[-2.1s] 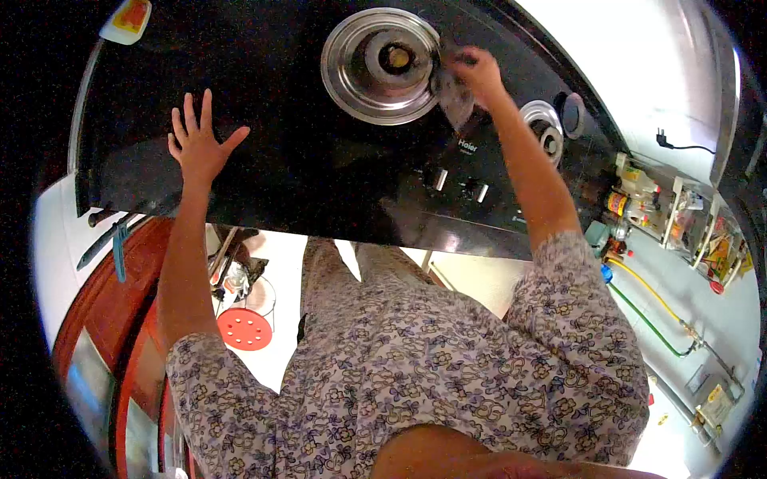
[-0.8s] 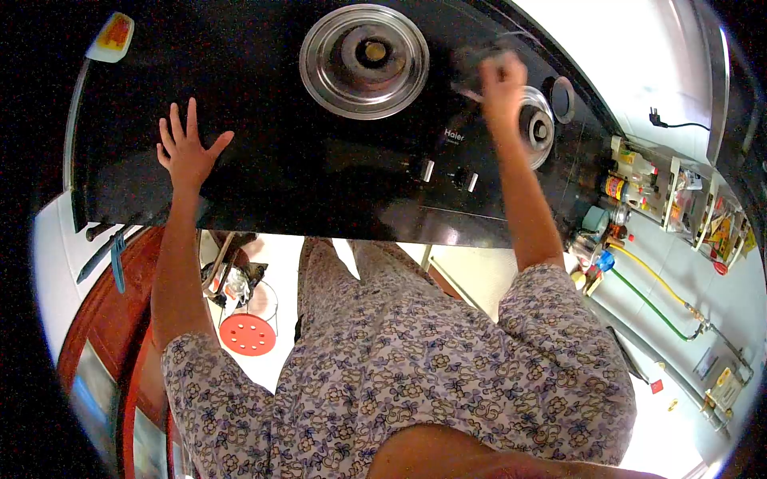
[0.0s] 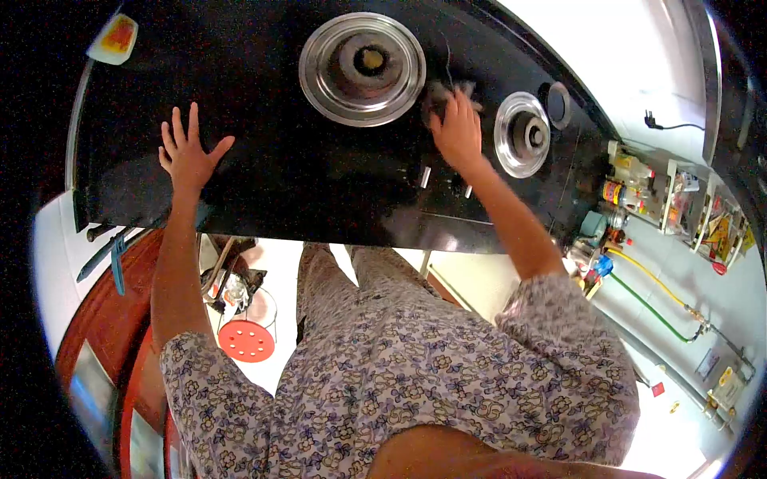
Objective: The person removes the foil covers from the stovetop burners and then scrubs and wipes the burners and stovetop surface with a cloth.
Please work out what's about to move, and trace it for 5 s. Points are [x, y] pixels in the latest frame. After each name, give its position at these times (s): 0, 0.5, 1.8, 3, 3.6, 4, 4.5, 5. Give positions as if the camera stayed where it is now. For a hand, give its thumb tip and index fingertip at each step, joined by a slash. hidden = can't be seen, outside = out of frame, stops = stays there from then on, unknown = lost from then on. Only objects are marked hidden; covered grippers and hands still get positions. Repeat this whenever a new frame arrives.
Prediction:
dark gray cleaning cloth: [446, 98] hidden [290, 118] [324, 29] [370, 118] [356, 115] [405, 44] [291, 76]
right hand: [432, 114]/[449, 91] [352, 13]/outside [287, 135]/[306, 96] [332, 34]/[335, 16] [376, 114]/[358, 96] [361, 131]/[339, 114] [411, 35]/[400, 30] [311, 84]/[309, 94]

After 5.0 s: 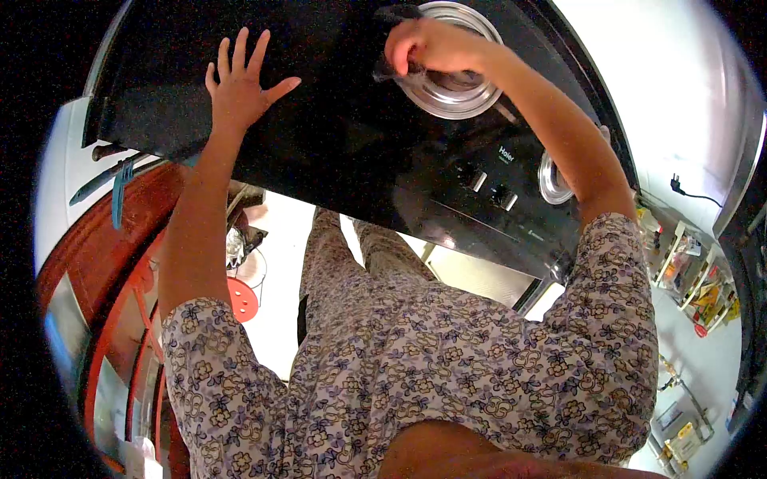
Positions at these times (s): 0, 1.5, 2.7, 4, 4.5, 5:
dark gray cleaning cloth: [393, 42] [428, 21] [486, 14] [433, 101] [434, 12] [392, 88]
right hand: [411, 58]/[406, 67] outside/[445, 0] [485, 23]/[484, 3] [432, 120]/[439, 90] outside [404, 99]/[391, 72]

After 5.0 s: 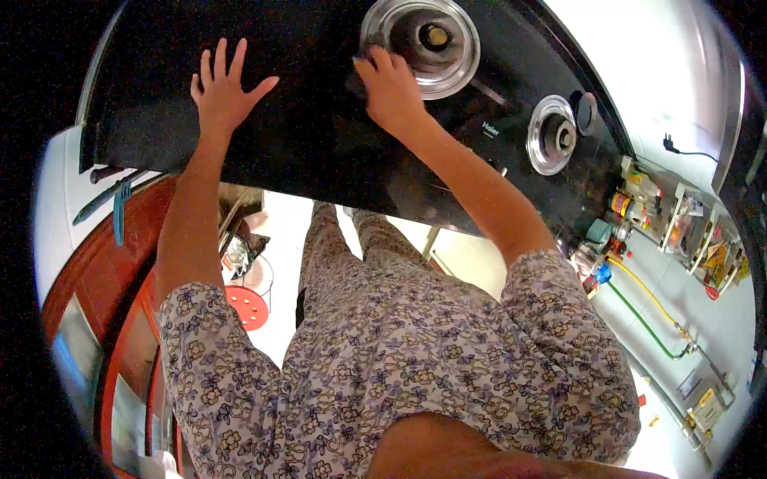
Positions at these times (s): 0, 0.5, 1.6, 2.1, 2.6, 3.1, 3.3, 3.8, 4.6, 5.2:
dark gray cleaning cloth: [362, 77] [515, 59] [370, 13] [458, 72] [425, 126] [407, 114] [332, 174] [422, 114] [444, 130] [485, 125]
right hand: [375, 86]/[359, 62] [512, 70]/[513, 47] [393, 3]/outside [462, 85]/[472, 75] [440, 130]/[435, 104] [395, 117]/[403, 99] [355, 178]/[342, 160] [416, 109]/[417, 99] [415, 125]/[425, 111] [492, 131]/[497, 105]

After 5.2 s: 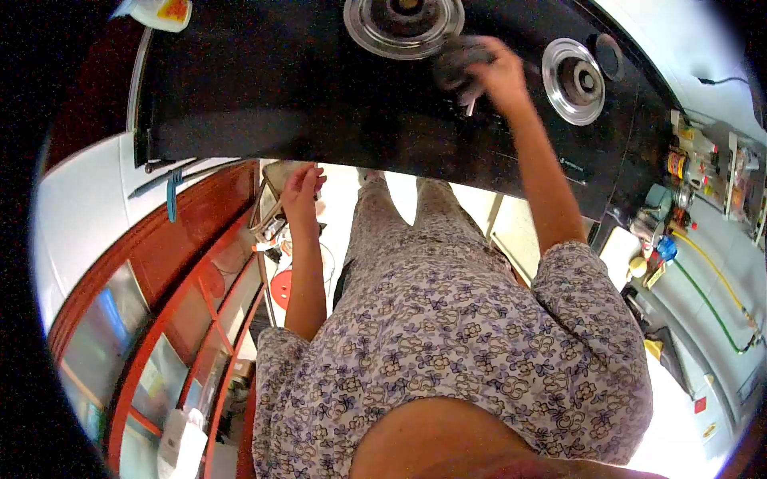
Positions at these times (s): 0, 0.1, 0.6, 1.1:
dark gray cleaning cloth: [460, 65] [504, 42] [410, 62] [283, 116]
left hand: [310, 171]/[313, 165] [313, 168]/[315, 162] [297, 173]/[299, 167] [292, 186]/[294, 179]
right hand: [468, 68]/[467, 43] [513, 43]/[517, 27] [406, 91]/[413, 74] [309, 113]/[284, 106]

